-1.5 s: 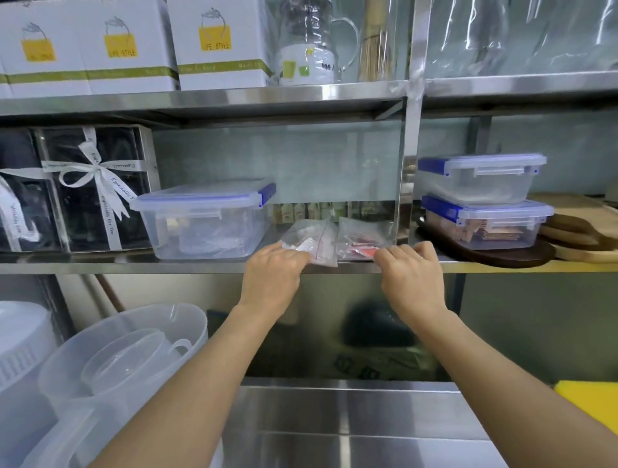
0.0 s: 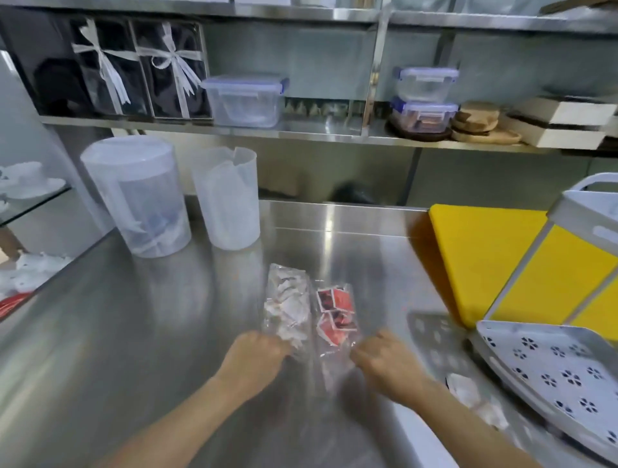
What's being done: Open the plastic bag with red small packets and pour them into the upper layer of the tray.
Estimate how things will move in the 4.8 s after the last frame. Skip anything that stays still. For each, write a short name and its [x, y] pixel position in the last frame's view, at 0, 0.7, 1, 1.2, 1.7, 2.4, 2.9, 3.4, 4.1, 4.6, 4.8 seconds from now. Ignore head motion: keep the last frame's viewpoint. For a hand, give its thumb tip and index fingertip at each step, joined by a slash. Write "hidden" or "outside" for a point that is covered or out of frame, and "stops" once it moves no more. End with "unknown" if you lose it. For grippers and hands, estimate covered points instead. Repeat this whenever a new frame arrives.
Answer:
clear plastic bag (red packets): [335, 328] [338, 349] [337, 334] [337, 334] [362, 343] [353, 342] [362, 357] [357, 362] [371, 290] [352, 268] [359, 258]
clear plastic bag (brown packets): [288, 309] [284, 332] [280, 328] [280, 328] [268, 337] [256, 337] stops
bunch of red packets: [335, 315] [335, 325] [336, 322] [336, 322] [373, 323] [356, 323] [409, 335] [407, 331] [406, 325] [387, 317] [391, 313]
bunch of brown and white packets: [288, 304] [283, 307] [281, 312] [281, 312] [277, 313] [268, 315] stops
left hand: [266, 379]/[278, 371] [306, 336]/[313, 333] [304, 376]/[304, 356] [306, 383]/[308, 369] [311, 376]/[301, 382] [333, 377]/[328, 340] [323, 379]/[316, 345] [335, 448]/[344, 379] [319, 253]/[322, 258] [314, 205]/[316, 213] [311, 190]/[320, 199]
right hand: [375, 372]/[360, 366] [344, 351]/[342, 339] [306, 379]/[331, 335] [324, 367]/[332, 339] [403, 368]/[398, 369] [371, 356]/[374, 343] [416, 362]/[426, 364] [419, 406]/[375, 376] [431, 275]/[418, 272] [450, 246]/[442, 254] [460, 235]/[453, 244]

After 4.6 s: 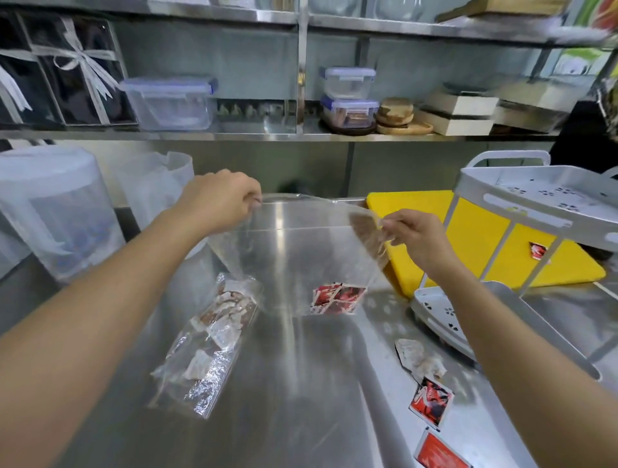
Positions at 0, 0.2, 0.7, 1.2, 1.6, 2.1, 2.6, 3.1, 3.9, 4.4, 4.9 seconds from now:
clear plastic bag (red packets): [299, 256] [304, 245] [313, 177] [438, 71] [538, 32] [575, 111] [612, 136] outside outside outside outside
bunch of red packets: [338, 297] [340, 292] [379, 265] [443, 207] [499, 156] [505, 195] [496, 196] [510, 184] [510, 168] [570, 164] [566, 170]
left hand: [255, 200]/[259, 208] [250, 186]/[261, 194] [408, 178]/[376, 158] [452, 144]/[488, 108] [590, 79]/outside [612, 156]/outside [602, 177]/[615, 163] [550, 179]/[558, 166] [568, 95]/[569, 110] outside [595, 137]/[585, 139]
right hand: [381, 224]/[376, 232] [388, 214]/[383, 222] [430, 141]/[423, 147] [578, 30]/[568, 36] outside outside outside outside outside outside outside

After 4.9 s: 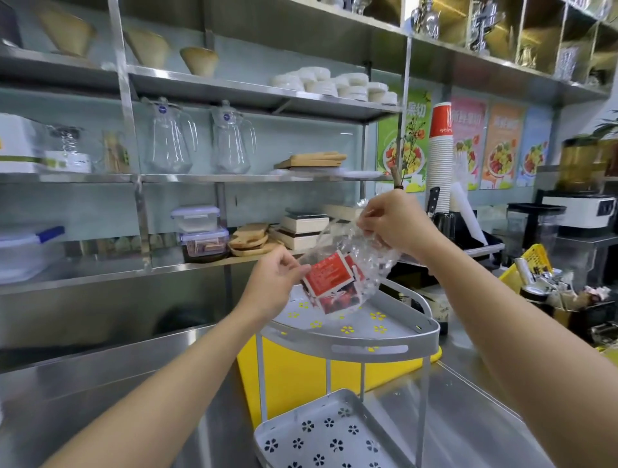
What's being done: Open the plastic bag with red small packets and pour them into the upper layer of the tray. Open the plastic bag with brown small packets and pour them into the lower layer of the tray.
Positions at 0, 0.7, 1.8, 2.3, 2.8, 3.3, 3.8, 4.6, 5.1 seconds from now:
clear plastic bag (red packets): [348, 262] [337, 234] [328, 235] [321, 230] [312, 190] [148, 297] outside outside outside
bunch of red packets: [333, 282] [304, 243] [322, 297] [326, 290] [312, 318] stops
left hand: [310, 264]/[296, 269] [293, 187]/[283, 190] [286, 253]/[286, 256] [287, 258]/[287, 267] [251, 181]/[241, 180] [115, 327]/[115, 297] outside outside outside
right hand: [366, 220]/[363, 229] [360, 188]/[367, 196] [432, 184]/[414, 169] [393, 224]/[390, 232] [384, 171]/[399, 147] [236, 279]/[233, 273] outside outside outside

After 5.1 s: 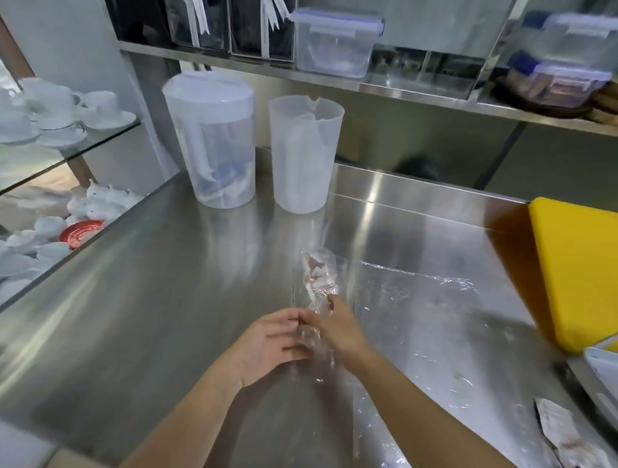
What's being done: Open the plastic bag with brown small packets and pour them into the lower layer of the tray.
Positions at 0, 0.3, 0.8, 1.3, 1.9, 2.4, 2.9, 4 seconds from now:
clear plastic bag (brown packets): [321, 304] [320, 325] [326, 344] [326, 339] [341, 337] [384, 284] [385, 268] [431, 257]
bunch of brown and white packets: [320, 280] [319, 294] [344, 302] [366, 290] [416, 312] [415, 292] [441, 285] [520, 289]
left hand: [305, 331]/[318, 319] [312, 332]/[309, 313] [320, 360]/[318, 338] [310, 362]/[306, 346] [408, 379]/[410, 325] [421, 234]/[434, 239] [463, 202]/[469, 213] [524, 163]/[504, 165]
right hand: [302, 310]/[314, 304] [351, 318]/[343, 311] [350, 321]/[363, 296] [403, 325]/[394, 315] [438, 330]/[428, 328] [455, 322]/[463, 268] [495, 293]/[491, 249] outside

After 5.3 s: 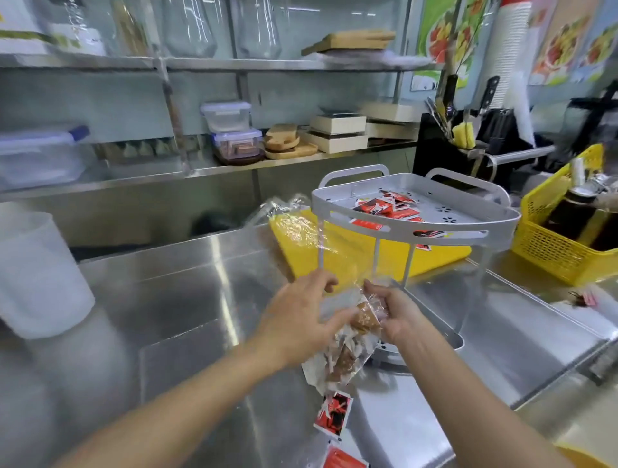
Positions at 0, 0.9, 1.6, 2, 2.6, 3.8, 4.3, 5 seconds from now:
clear plastic bag (brown packets): [333, 304] [383, 321] [398, 310] [393, 324] [403, 308] [392, 346] [397, 317] [401, 334]
bunch of brown and white packets: [348, 343] [374, 346] [375, 314] [381, 337] [388, 313] [387, 338] [383, 315] [381, 317]
left hand: [357, 307]/[338, 282] [350, 342]/[344, 342] [343, 303]/[343, 301] [344, 327]/[341, 320] [355, 292]/[359, 297] [344, 366]/[335, 375] [353, 300]/[352, 304] [351, 319]/[346, 322]
right hand: [354, 286]/[353, 289] [415, 319]/[430, 328] [467, 317]/[468, 311] [461, 348]/[463, 345] [462, 311]/[465, 314] [465, 346]/[444, 379] [451, 324]/[446, 330] [465, 331]/[449, 341]

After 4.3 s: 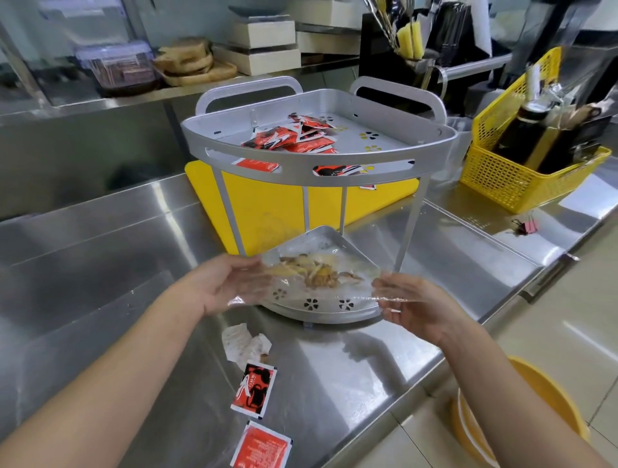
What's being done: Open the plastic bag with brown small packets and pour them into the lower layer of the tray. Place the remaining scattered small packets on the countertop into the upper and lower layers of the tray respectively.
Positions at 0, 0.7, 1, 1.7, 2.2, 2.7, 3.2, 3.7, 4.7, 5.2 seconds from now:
clear plastic bag (brown packets): [319, 278] [316, 304] [310, 352] [299, 337] [259, 353] [59, 391] [49, 431] [76, 435] [63, 423] [63, 423]
bunch of brown and white packets: [315, 271] [308, 276] [299, 278] stops
red and black packet: [253, 389] [253, 389] [253, 389] [253, 389] [253, 389] [253, 389] [253, 389] [253, 389] [264, 385] [264, 437]
left hand: [264, 264]/[268, 267] [249, 292]/[254, 293] [242, 308]/[238, 322] [246, 254]/[252, 257] [191, 365]/[218, 320] [10, 330]/outside [18, 458]/[20, 434] [61, 448]/[32, 420] [215, 410]/[214, 355] [230, 392]/[224, 347]
right hand: [379, 279]/[374, 287] [387, 292]/[374, 301] [376, 321]/[383, 325] [371, 264]/[362, 268] [359, 315]/[339, 313] [231, 268]/[221, 237] [182, 350]/[168, 342] [181, 369]/[183, 362] [257, 366]/[270, 353] [248, 435]/[252, 407]

